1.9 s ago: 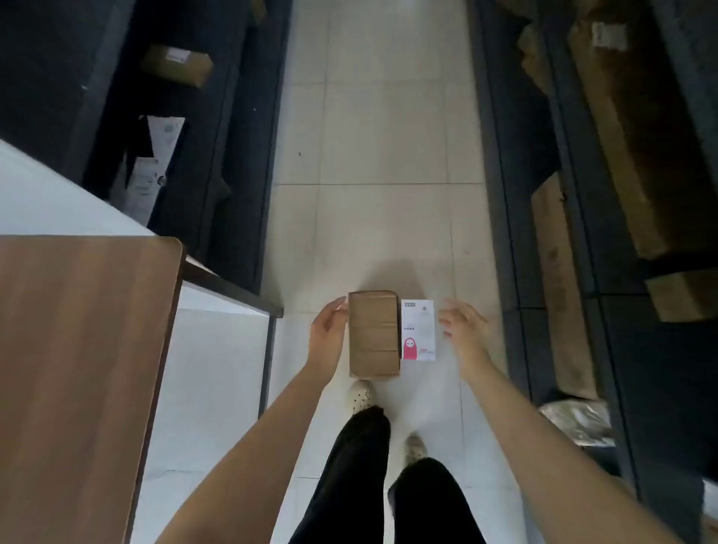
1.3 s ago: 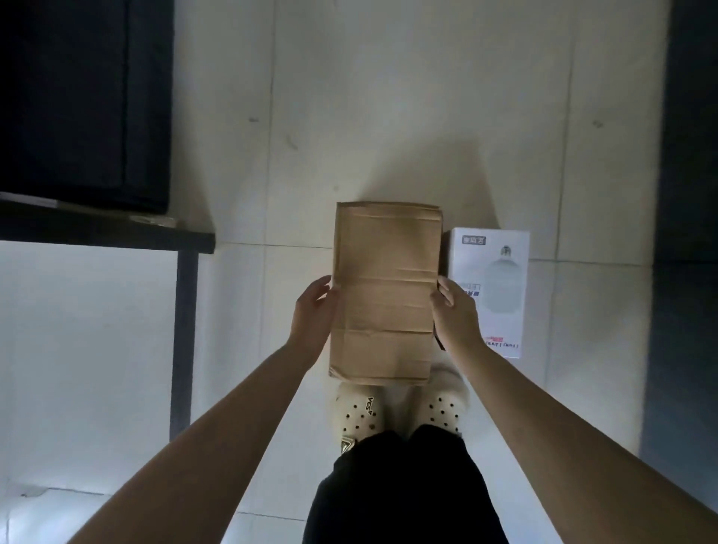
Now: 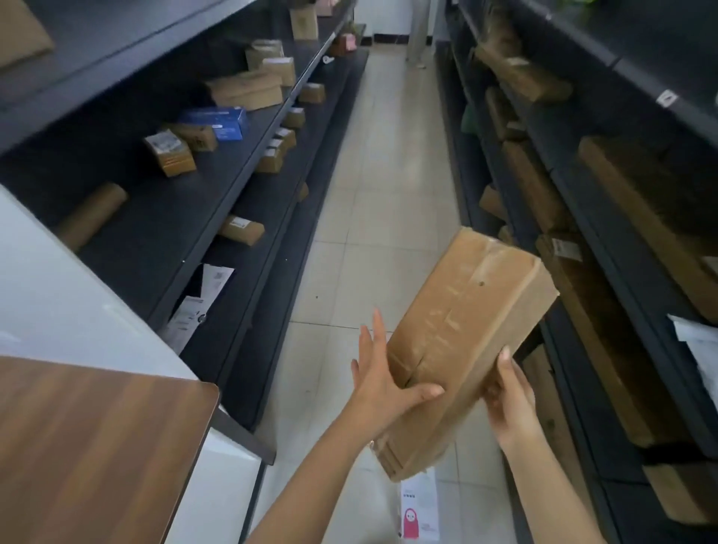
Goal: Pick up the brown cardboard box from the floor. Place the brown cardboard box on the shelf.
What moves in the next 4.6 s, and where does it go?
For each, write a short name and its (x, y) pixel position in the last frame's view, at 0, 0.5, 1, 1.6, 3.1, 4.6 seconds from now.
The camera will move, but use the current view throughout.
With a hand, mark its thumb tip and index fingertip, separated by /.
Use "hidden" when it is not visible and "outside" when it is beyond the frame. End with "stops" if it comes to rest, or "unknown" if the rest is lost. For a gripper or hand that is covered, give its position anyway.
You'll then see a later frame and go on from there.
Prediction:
brown cardboard box: (462, 348) (457, 341) (456, 323) (409, 262) (406, 65) outside
left hand: (450, 386)/(383, 307) (468, 388)/(411, 318) (436, 291)/(380, 229) (374, 245)/(366, 229) (383, 61)/(371, 66) outside
right hand: (500, 347)/(488, 346) (511, 345)/(477, 342) (531, 316)/(488, 310) (474, 245)/(452, 246) (418, 58)/(424, 75) outside

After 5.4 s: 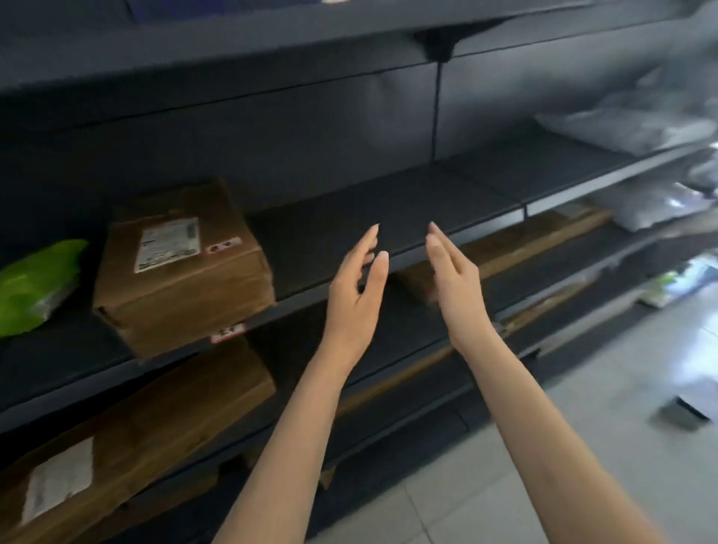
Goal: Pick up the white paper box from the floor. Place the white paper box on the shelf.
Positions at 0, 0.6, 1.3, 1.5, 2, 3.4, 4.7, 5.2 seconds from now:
white paper box with pink logo: (698, 402) (698, 402) (698, 402) (698, 402) (698, 402) (698, 402) outside outside
left hand: (387, 253)/(378, 222) outside outside outside outside outside outside outside
right hand: (429, 239)/(430, 222) outside outside outside outside outside outside outside

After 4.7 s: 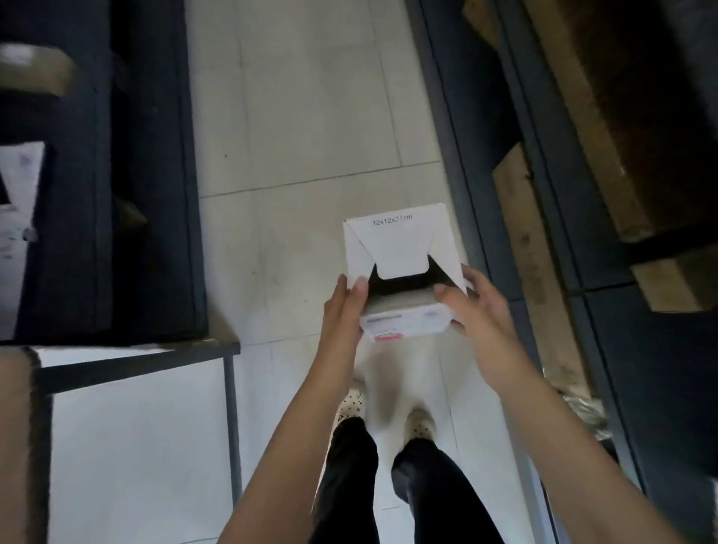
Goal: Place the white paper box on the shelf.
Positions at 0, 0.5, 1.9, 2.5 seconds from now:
white paper box with pink logo: (404, 269) (347, 232) outside hidden
left hand: (368, 275)/(370, 270) (213, 286)/(283, 238) outside unknown
right hand: (432, 292)/(436, 267) (388, 481)/(462, 245) outside unknown

